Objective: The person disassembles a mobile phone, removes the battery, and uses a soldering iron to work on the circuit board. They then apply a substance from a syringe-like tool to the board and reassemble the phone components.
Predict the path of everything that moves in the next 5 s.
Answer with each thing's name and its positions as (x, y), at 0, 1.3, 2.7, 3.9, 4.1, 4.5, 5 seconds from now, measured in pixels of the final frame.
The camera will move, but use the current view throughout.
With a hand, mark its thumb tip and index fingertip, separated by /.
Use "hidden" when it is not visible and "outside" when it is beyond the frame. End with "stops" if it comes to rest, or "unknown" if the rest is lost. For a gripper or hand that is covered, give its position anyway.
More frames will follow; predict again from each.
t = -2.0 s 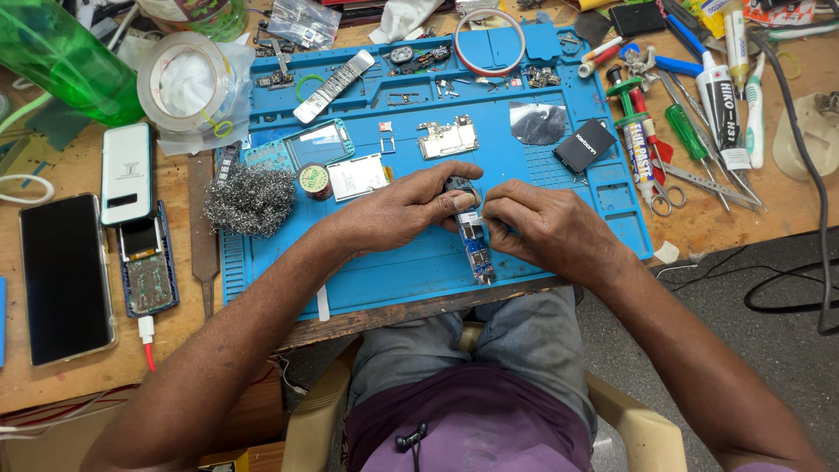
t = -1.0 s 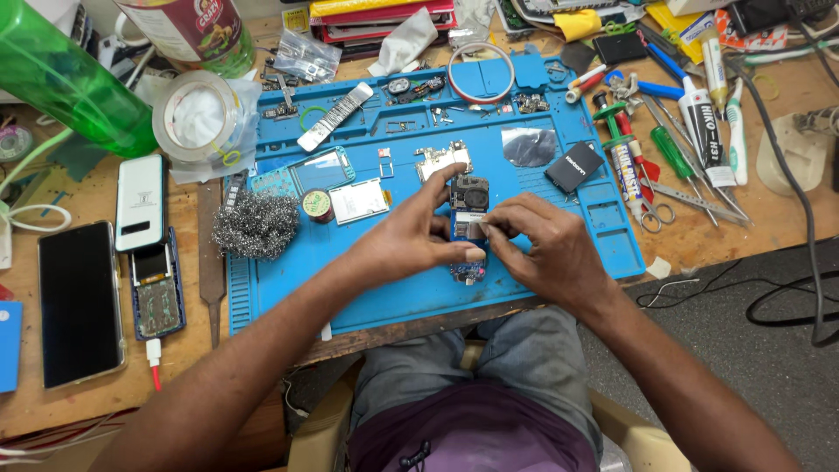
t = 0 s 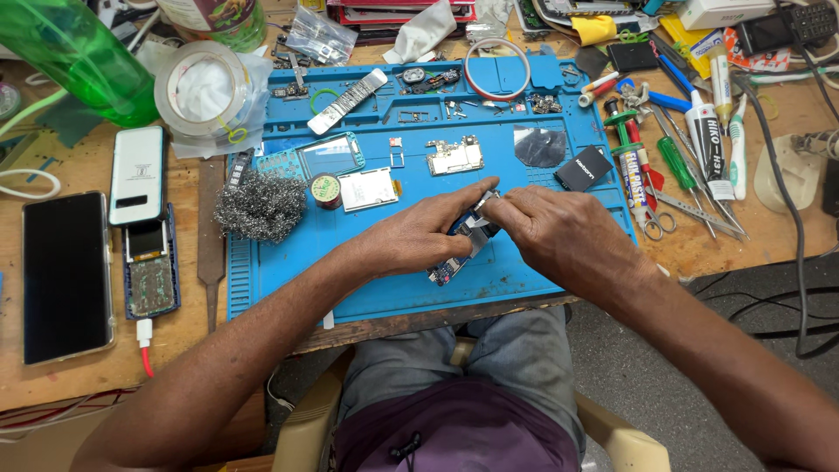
blue phone circuit board: (465, 236) (455, 209) (478, 227) (468, 224) (474, 237) (465, 246) (465, 246)
left hand: (462, 251)/(488, 184) (470, 240)/(464, 177) (460, 256)/(469, 207) (454, 204)/(441, 176) (451, 223)/(433, 201) (299, 236)/(295, 221) (221, 280)/(197, 255)

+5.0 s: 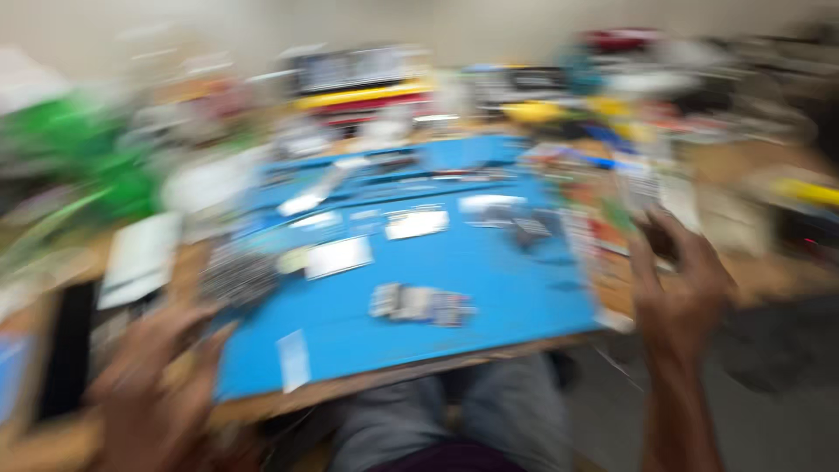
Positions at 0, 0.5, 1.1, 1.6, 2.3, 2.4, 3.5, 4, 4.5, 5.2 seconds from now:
blue phone circuit board: (421, 305) (421, 305) (421, 305) (421, 305) (421, 305) (421, 305) (445, 301) stops
flux syringe with green plunger: (600, 228) (600, 228) (600, 228) (600, 228) (654, 202) (662, 202) (521, 264) (519, 266) (520, 264) (522, 259)
left hand: (226, 332)/(208, 309) (365, 338)/(354, 317) (372, 325)/(360, 303) (385, 329)/(378, 308) (403, 326)/(398, 275) (411, 333)/(411, 269) (416, 324)/(426, 279) stops
right hand: (630, 243)/(644, 222) (693, 203)/(694, 195) (730, 183)/(721, 181) (639, 147)/(629, 138) (651, 179)/(672, 165) (696, 173)/(725, 155) (524, 269)/(573, 239) stops

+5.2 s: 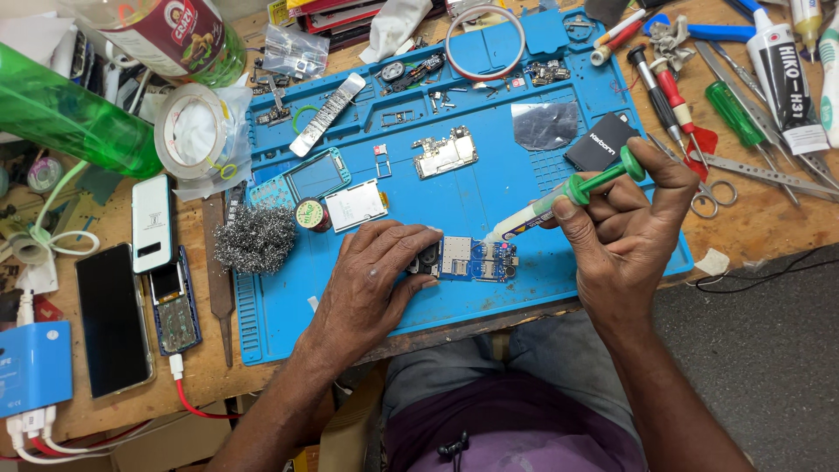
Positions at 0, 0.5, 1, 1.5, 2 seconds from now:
flux syringe with green plunger: (561, 199) (560, 196) (565, 196) (590, 225) (583, 224)
right hand: (563, 200)/(634, 159) (559, 198)/(632, 156) (568, 196)/(644, 158) (593, 223)/(691, 198) (586, 222)/(683, 198)

